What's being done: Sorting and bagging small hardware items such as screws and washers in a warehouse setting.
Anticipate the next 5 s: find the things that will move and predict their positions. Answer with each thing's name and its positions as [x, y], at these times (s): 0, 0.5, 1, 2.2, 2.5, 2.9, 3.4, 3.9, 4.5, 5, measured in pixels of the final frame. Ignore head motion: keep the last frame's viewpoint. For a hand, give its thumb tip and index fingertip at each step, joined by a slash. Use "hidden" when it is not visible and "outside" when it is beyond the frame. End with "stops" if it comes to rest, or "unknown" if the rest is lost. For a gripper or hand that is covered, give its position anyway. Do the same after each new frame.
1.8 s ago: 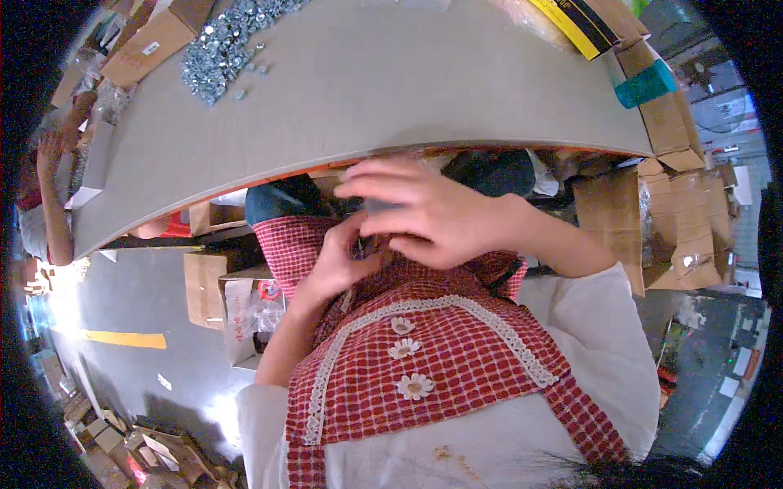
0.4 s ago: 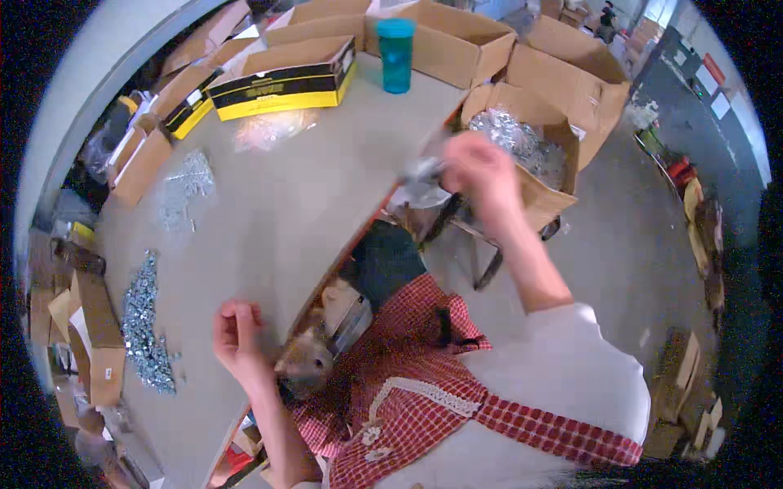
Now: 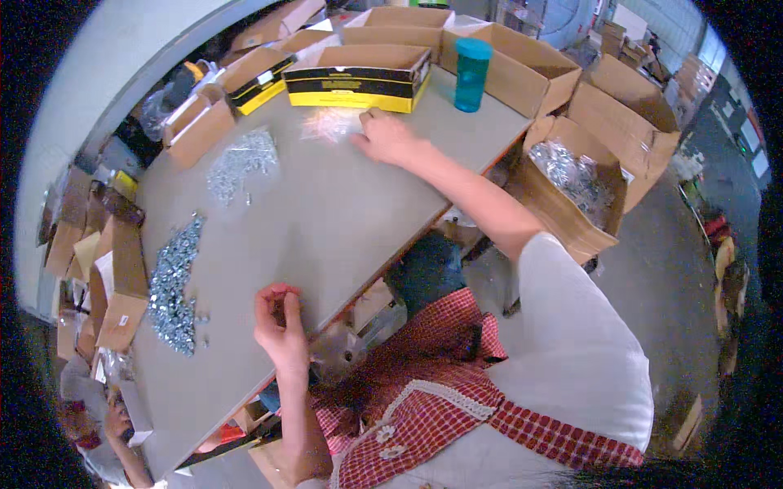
small clear zip bag: hidden [358, 126] [366, 141] [331, 320] [324, 334] [323, 349] [302, 328] [299, 347] [304, 353] [309, 356]
left hand: [288, 295]/[286, 290] [294, 293]/[291, 290] [290, 294]/[280, 284] [313, 305]/[312, 328] [306, 310]/[307, 330] [303, 324]/[304, 333] [287, 331]/[276, 322] [290, 340]/[273, 331] [299, 348]/[301, 347] [298, 349]/[308, 346]
right hand: [354, 140]/[362, 125] [374, 129]/[383, 136] [390, 127]/[385, 129] [327, 309]/[325, 293] [332, 332]/[331, 321] [333, 347]/[337, 339] [310, 324]/[278, 316] [304, 338]/[278, 335] [303, 346]/[286, 346] [304, 335]/[291, 338]

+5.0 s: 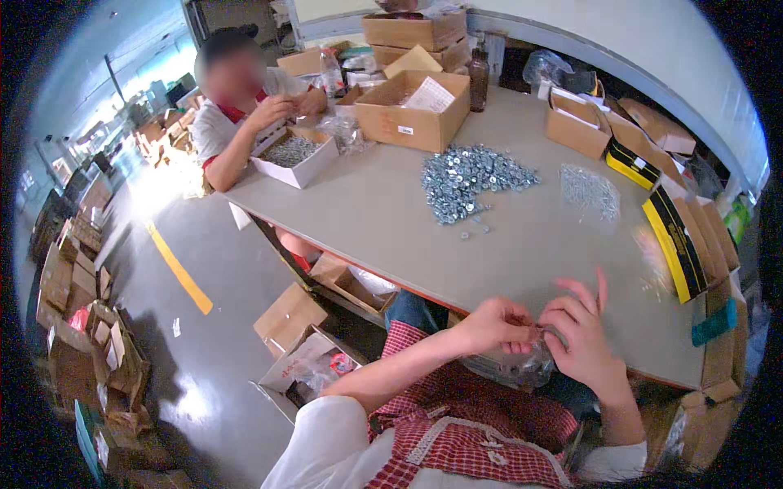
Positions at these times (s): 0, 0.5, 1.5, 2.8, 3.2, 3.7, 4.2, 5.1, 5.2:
small clear zip bag: [531, 345] [528, 350] [547, 288] hidden hidden hidden hidden hidden hidden
small bunch of silver screws: hidden hidden hidden [564, 234] [576, 246] [579, 259] [588, 268] hidden hidden
left hand: [532, 332]/[532, 338] [522, 340]/[521, 343] [516, 274]/[510, 269] [518, 392]/[511, 378] [522, 394]/[518, 373] [522, 388]/[516, 374] [522, 389]/[516, 373] [532, 379]/[523, 360] [532, 380]/[520, 363]
right hand: [551, 333]/[549, 326] [544, 364]/[542, 356] [561, 353]/[559, 323] [571, 270]/[576, 243] [584, 256]/[581, 239] [582, 271]/[587, 257] [600, 269]/[596, 263] [536, 314]/[526, 307] [517, 303]/[513, 283]

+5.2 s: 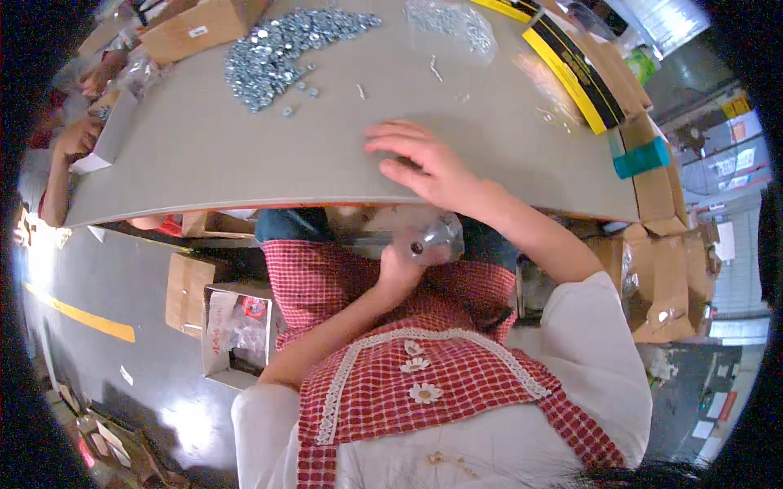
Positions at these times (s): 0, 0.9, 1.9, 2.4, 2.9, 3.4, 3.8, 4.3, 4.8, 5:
clear plastic funnel: [431, 240] [441, 237] [420, 234] [399, 242] [412, 240] [430, 239] stops
small clear zip bag: hidden hidden hidden [374, 274] [374, 271] [450, 210] [469, 222] [644, 230] hidden hidden
small clear zip bag: hidden hidden hidden hidden hidden hidden hidden hidden [523, 120] [470, 166]
small bunch of silver nuts: [305, 88] [307, 81] [453, 235] hidden hidden hidden hidden hidden hidden hidden
left hand: [444, 249]/[422, 232] [451, 250]/[431, 231] [432, 241]/[417, 229] [400, 282]/[398, 259] [396, 292]/[407, 235] [425, 183]/[427, 180] [458, 193]/[454, 194] [469, 157]/[466, 159] [455, 158]/[457, 156] [461, 144]/[462, 145]
right hand: [386, 169]/[373, 146] [306, 108]/[310, 63] [465, 240]/[456, 227] [425, 266]/[408, 257] [413, 273]/[409, 266] [471, 189]/[474, 177] [479, 206]/[481, 194] [648, 242]/[642, 239] [523, 135]/[524, 124] [480, 191]/[480, 173]

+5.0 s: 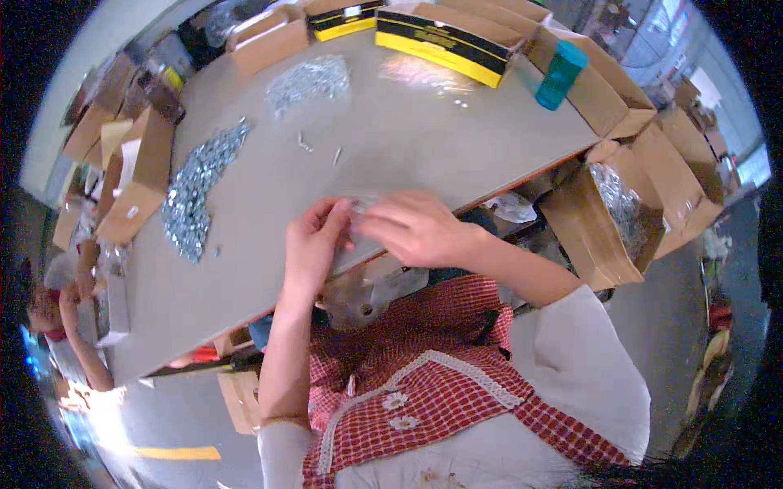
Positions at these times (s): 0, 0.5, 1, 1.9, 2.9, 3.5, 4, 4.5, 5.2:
small clear zip bag: [358, 220] [349, 252] [347, 266] [349, 241] [302, 240] [275, 281] hidden hidden hidden
small bunch of silver screws: [306, 143] [306, 143] [306, 143] [306, 143] [306, 143] [306, 142] [306, 142] [315, 144] [342, 245]
left hand: [342, 206]/[350, 202] [323, 241]/[324, 235] [337, 250]/[337, 242] [341, 252]/[336, 263] [267, 240]/[265, 230] [290, 289]/[268, 291] [380, 332]/[352, 324] [405, 302]/[378, 289] [405, 295]/[390, 291]
right hand: [380, 236]/[363, 225] [357, 239]/[354, 231] [357, 271]/[368, 256] [362, 244]/[370, 241] [367, 286]/[333, 270] [315, 285]/[291, 276] [311, 154]/[305, 135] [324, 143]/[333, 116] [349, 240]/[334, 246]

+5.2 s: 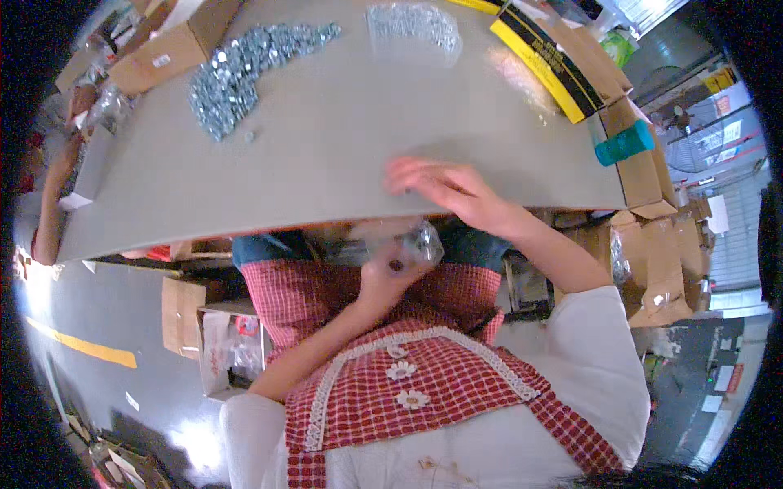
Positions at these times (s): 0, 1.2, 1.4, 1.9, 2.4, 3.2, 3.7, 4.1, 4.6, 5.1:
small clear zip bag: hidden hidden hidden hidden hidden [356, 290] [390, 244] [427, 255] [632, 230] hidden
small clear zip bag: hidden hidden hidden hidden hidden hidden hidden hidden [573, 125] [547, 119]
small bunch of silver nuts: hidden [338, 115] [327, 118] [323, 121] [407, 248] hidden hidden hidden hidden hidden
left hand: [425, 265]/[409, 255] [426, 258]/[405, 247] [426, 255]/[402, 247] [426, 260]/[407, 249] [424, 256]/[402, 244] [352, 294]/[352, 269] [364, 232]/[362, 221] [410, 228]/[411, 228] [403, 152]/[401, 153] [381, 160]/[382, 156]
right hand: [423, 189]/[396, 187] [357, 81]/[340, 71] [325, 98]/[318, 77] [322, 101]/[307, 112] [427, 214]/[422, 239] [376, 294]/[356, 281] [399, 231]/[401, 225] [436, 244]/[439, 230] [633, 242]/[630, 239] [525, 132]/[531, 132]

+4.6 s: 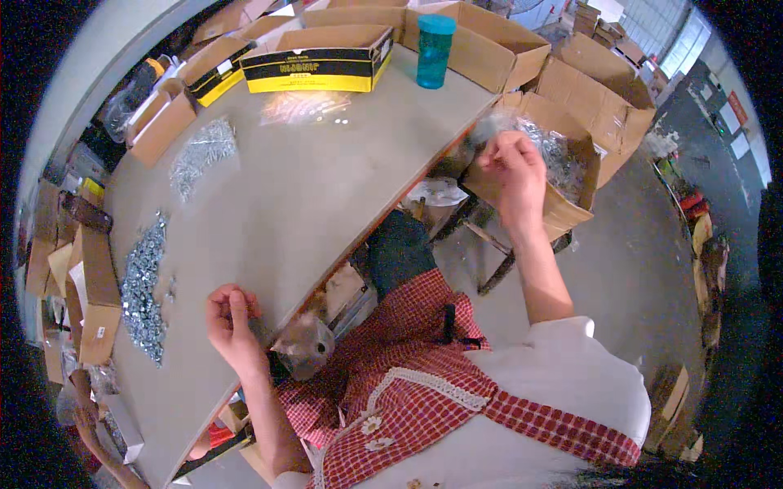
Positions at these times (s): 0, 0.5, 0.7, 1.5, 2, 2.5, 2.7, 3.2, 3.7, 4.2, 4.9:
clear plastic funnel: [305, 345] [305, 345] [305, 345] [305, 345] [305, 345] [305, 345] [305, 345] [305, 345] [305, 345] [305, 345] [343, 311]
small clear zip bag: [333, 119] [323, 132] [285, 225] [264, 356] [251, 366] [245, 372] [247, 371] [235, 368] [215, 347] [203, 393] hidden
small bunch of silver nuts: [170, 290] [170, 290] [170, 290] [170, 290] [170, 290] [170, 290] [170, 290] [170, 290] [170, 290] [170, 290] [198, 295]
left hand: [241, 290]/[243, 290] [241, 302]/[241, 296] [265, 282]/[274, 273] [265, 326]/[265, 327] [264, 331]/[263, 332] [268, 335]/[263, 337] [266, 339]/[270, 340] [251, 335]/[255, 331] [206, 337]/[217, 332] [231, 371]/[220, 379] [353, 336]/[331, 331]
right hand: [500, 141]/[494, 141] [338, 146]/[344, 138] [317, 246]/[301, 235] [281, 322]/[283, 317] [283, 331]/[281, 326] [274, 328]/[259, 324] [273, 331]/[262, 325] [287, 345]/[271, 345] [291, 345]/[251, 342] [210, 359]/[199, 356] [205, 311]/[179, 299]

